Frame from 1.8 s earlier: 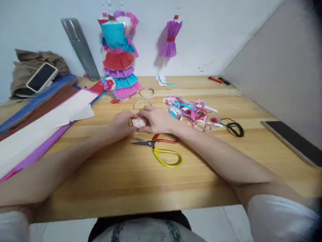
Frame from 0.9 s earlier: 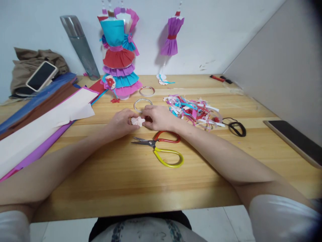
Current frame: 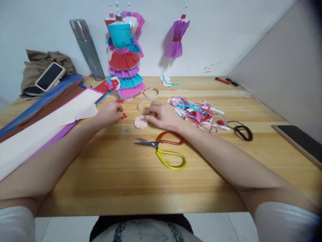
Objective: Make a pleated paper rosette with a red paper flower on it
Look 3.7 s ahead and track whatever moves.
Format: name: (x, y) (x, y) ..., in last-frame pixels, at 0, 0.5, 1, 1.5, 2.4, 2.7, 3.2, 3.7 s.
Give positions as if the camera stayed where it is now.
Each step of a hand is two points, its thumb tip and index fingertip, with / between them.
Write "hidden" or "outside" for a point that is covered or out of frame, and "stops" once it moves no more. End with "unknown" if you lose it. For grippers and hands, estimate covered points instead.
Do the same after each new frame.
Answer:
red paper flower: (124, 116) (137, 116) (141, 114) stops
left hand: (122, 115)/(121, 116) (138, 114)/(134, 114) (139, 114)/(137, 115) (141, 112)/(136, 111) (141, 112)/(138, 109) (145, 112)/(142, 118) (143, 115)/(140, 121) (144, 116)/(140, 122)
right hand: (144, 117)/(147, 117) (144, 115)/(142, 112) (142, 110)/(143, 114) (140, 116)/(144, 118) (142, 114)/(145, 117) (143, 113)/(145, 115) (145, 111)/(147, 114) (144, 113)/(147, 115)

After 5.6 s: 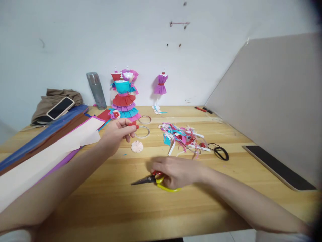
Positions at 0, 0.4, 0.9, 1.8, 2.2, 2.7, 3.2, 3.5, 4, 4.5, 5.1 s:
red paper flower: (135, 125) (149, 114) (157, 110) (158, 102) (160, 104) (168, 112) (168, 113) (169, 115) (168, 113) (168, 117) (169, 114)
scissors with yellow and red handles: (155, 179) (186, 121) (176, 118) (173, 117) (177, 113) (183, 109) (181, 110) (181, 110) (182, 109) (180, 111) (184, 107)
left hand: (139, 127)/(132, 128) (153, 117)/(149, 117) (161, 115)/(155, 113) (162, 105)/(157, 104) (164, 106)/(160, 106) (173, 115)/(166, 115) (174, 118)/(168, 117) (171, 111)/(170, 114) (175, 115)/(169, 116) (171, 120)/(167, 119) (170, 116)/(168, 115)
right hand: (166, 181)/(154, 177) (198, 132)/(168, 123) (174, 125)/(163, 120) (172, 117)/(163, 118) (169, 114)/(168, 109) (169, 115)/(175, 100) (167, 115)/(171, 101) (168, 113)/(172, 101) (168, 113)/(172, 102) (168, 117)/(171, 103) (170, 111)/(174, 102)

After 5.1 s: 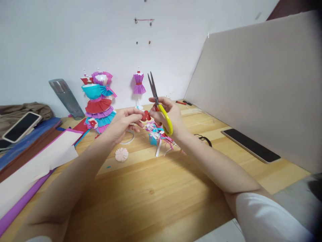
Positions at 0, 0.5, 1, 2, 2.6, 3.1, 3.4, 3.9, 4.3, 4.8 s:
red paper flower: (146, 116) (144, 117) (140, 115) (138, 115) (138, 116) (138, 116) (138, 115) (137, 111) (134, 108) (133, 108)
scissors with yellow and red handles: (158, 106) (156, 110) (159, 116) (153, 120) (152, 120) (153, 120) (154, 118) (152, 117) (152, 118) (150, 119)
left hand: (147, 118)/(145, 116) (149, 117)/(145, 120) (144, 116)/(140, 118) (141, 115)/(138, 118) (141, 116)/(138, 119) (140, 116)/(138, 119) (141, 115)/(138, 118) (141, 111)/(137, 115) (138, 109)/(134, 113) (136, 107)/(132, 111)
right hand: (145, 112)/(149, 101) (143, 113)/(147, 104) (155, 127)/(150, 121) (147, 126)/(142, 125) (146, 127)/(144, 126) (145, 129)/(146, 127) (146, 126)/(148, 125) (149, 119)/(142, 121) (147, 119)/(142, 122) (143, 121)/(143, 124)

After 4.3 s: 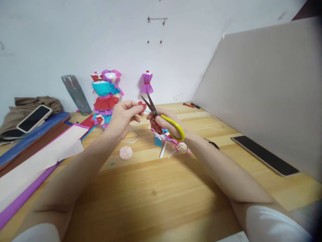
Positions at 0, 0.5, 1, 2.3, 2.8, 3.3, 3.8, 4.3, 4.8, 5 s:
red paper flower: (142, 107) (141, 106) (141, 107) (140, 107) (140, 107) (142, 107) (151, 118) (154, 126) (153, 120) (153, 118)
scissors with yellow and red handles: (159, 118) (157, 118) (156, 119) (157, 118) (157, 118) (159, 114) (167, 110) (161, 116) (166, 110) (168, 107)
left hand: (147, 107)/(141, 111) (145, 106)/(140, 109) (145, 106)/(141, 110) (145, 107)/(140, 110) (145, 108)/(141, 110) (147, 108)/(142, 111) (155, 121)/(150, 122) (155, 127)/(153, 131) (154, 124)/(154, 122) (154, 123)/(152, 122)
right hand: (154, 118)/(149, 122) (150, 121)/(149, 124) (146, 122)/(150, 124) (148, 120)/(153, 125) (149, 121)/(152, 126) (152, 116)/(152, 119) (153, 118)/(156, 104) (153, 122)/(149, 110) (155, 115)/(155, 104) (157, 113)/(157, 103)

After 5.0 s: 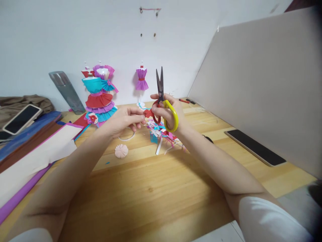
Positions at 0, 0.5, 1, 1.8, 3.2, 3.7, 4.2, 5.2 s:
red paper flower: (147, 114) (148, 115) (149, 119) (145, 112) (141, 111) (137, 111) (137, 112) (150, 117)
scissors with yellow and red handles: (163, 103) (161, 104) (158, 107) (158, 106) (159, 115) (168, 119) (166, 115) (161, 105)
left hand: (148, 120)/(147, 119) (150, 111)/(143, 119) (150, 117)/(145, 120) (148, 113)/(142, 117) (144, 114)/(139, 115) (142, 114)/(136, 114) (142, 114)/(136, 114) (144, 125)/(147, 123)
right hand: (151, 109)/(152, 99) (148, 110)/(149, 100) (145, 114)/(147, 104) (145, 114)/(146, 104) (152, 123)/(148, 119) (160, 129)/(158, 124) unknown

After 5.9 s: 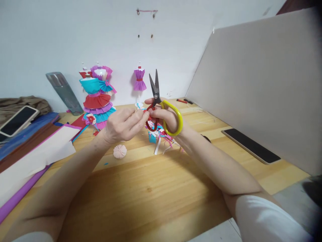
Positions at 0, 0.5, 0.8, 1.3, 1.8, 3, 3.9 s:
red paper flower: (149, 116) (145, 114) (147, 115) (146, 114) (146, 115) (136, 106) (135, 106)
scissors with yellow and red handles: (159, 104) (161, 103) (160, 105) (160, 105) (159, 105) hidden (148, 119)
left hand: (141, 119)/(146, 117) (143, 106)/(146, 117) (148, 112)/(147, 120) (148, 114)/(147, 121) (147, 115)/(146, 121) (139, 104)/(136, 110) (140, 106)/(136, 114)

